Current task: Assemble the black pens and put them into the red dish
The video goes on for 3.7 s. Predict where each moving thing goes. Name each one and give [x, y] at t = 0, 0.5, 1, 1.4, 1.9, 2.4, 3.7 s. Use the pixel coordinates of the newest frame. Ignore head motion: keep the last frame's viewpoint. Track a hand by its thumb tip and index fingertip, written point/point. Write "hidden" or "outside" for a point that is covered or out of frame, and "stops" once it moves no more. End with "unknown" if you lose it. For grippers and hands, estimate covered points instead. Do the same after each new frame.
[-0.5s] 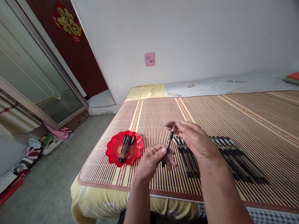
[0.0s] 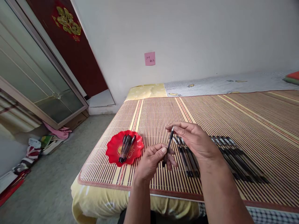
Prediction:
black pen: [169, 146] [168, 146] [168, 145] [157, 141] [158, 142] [161, 145] [162, 145]
clear and black pen cap: hidden hidden hidden hidden [166, 142] [178, 119] [165, 130]
left hand: [168, 147]/[175, 154] [171, 148]/[169, 153] [170, 148]/[167, 149] [159, 142]/[158, 139] [160, 143]/[160, 139] [164, 147]/[163, 143] [162, 147]/[163, 145]
right hand: [172, 126]/[168, 127] [170, 127]/[169, 129] [171, 125]/[168, 127] [174, 139]/[172, 141] [169, 143]/[164, 142] [177, 120]/[178, 111] [166, 128]/[164, 125]

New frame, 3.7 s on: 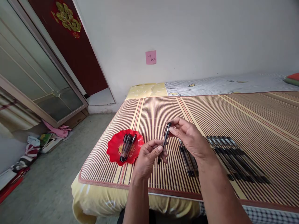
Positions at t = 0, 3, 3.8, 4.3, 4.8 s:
black pen: hidden [190, 165] [183, 160] [180, 158] [167, 155]
left hand: [164, 146]/[165, 144] [158, 187]/[160, 179] [178, 149]/[168, 137] [178, 153]/[169, 139] [167, 150]/[161, 137]
right hand: [169, 128]/[166, 125] outside outside outside outside

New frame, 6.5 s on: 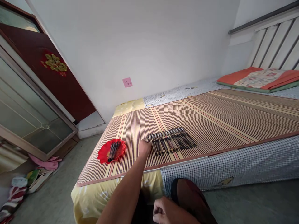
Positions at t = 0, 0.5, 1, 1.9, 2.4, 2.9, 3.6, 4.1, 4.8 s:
black pen: [148, 142] [144, 141] [131, 142] [128, 138] [129, 136] [133, 137] [133, 137] [133, 134] [131, 135]
thin black ink refill: hidden hidden [138, 141] [132, 140] [142, 124] [141, 122] [141, 122] [136, 127] hidden
left hand: [150, 142]/[147, 143] [145, 140]/[144, 141] [138, 142]/[136, 145] [134, 139]/[134, 142] [131, 134]/[135, 134] [135, 135]/[138, 136] [135, 135]/[139, 136] [135, 135]/[140, 135] [133, 134]/[136, 135]

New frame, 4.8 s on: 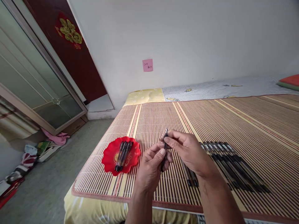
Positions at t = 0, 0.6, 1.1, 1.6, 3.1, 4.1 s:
black pen: [164, 152] [165, 149] [172, 152] [175, 153] [176, 157] [175, 158]
left hand: [166, 148]/[168, 148] [169, 148]/[168, 146] [176, 151]/[176, 152] [179, 152]/[179, 153] [180, 152]/[182, 154] [181, 153]/[181, 155]
right hand: [163, 138]/[165, 146] [164, 136]/[164, 142] [173, 132]/[171, 135] [177, 132]/[173, 133] [177, 132]/[176, 135] [177, 134]/[174, 139]

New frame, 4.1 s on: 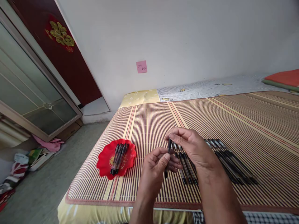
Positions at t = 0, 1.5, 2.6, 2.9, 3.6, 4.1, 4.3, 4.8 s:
black pen: [168, 157] [148, 148] [154, 149] [157, 149] [156, 158] [118, 152] [118, 154] [121, 151]
clear and black pen cap: hidden [161, 150] [158, 137] [159, 139] [158, 143] [119, 147] stops
left hand: [173, 153]/[173, 155] [151, 146]/[155, 148] [158, 148]/[157, 148] [158, 148]/[160, 151] [157, 151]/[156, 153] [119, 152]/[118, 155] [119, 153]/[118, 153] [127, 148]/[125, 146]
right hand: [169, 134]/[167, 139] [162, 151]/[160, 151] [156, 140]/[159, 140] [162, 134]/[157, 130] [159, 136]/[157, 134] [161, 135]/[160, 135] [164, 133]/[163, 132] [180, 137]/[178, 139]

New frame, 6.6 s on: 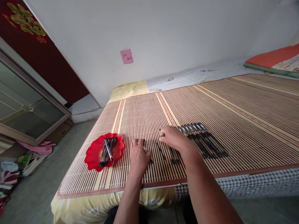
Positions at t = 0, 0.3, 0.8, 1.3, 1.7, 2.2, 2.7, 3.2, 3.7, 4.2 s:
black pen barrel: [147, 153] [144, 148] [144, 141] [144, 141] [146, 141] [144, 141] [144, 140] [142, 140] [143, 139] [143, 143]
thin black ink refill: [161, 152] [161, 152] [161, 152] [161, 152] [161, 152] [163, 153] [154, 135] [150, 134] [151, 135] [158, 120]
left hand: [147, 151]/[146, 142] [145, 151]/[144, 152] [145, 145]/[144, 146] [151, 145]/[149, 147] [153, 145]/[150, 148] [148, 138]/[151, 143] [154, 142]/[152, 142] [153, 143]/[151, 145] [153, 144]/[153, 148] [145, 139]/[154, 145]
right hand: [162, 139]/[164, 142] [160, 148]/[161, 147] [162, 146]/[164, 146] [165, 141]/[168, 144] [163, 144]/[166, 145] [159, 149]/[162, 146] [153, 130]/[156, 133] [151, 127]/[154, 128] [153, 122]/[154, 124] [174, 105]/[173, 107]

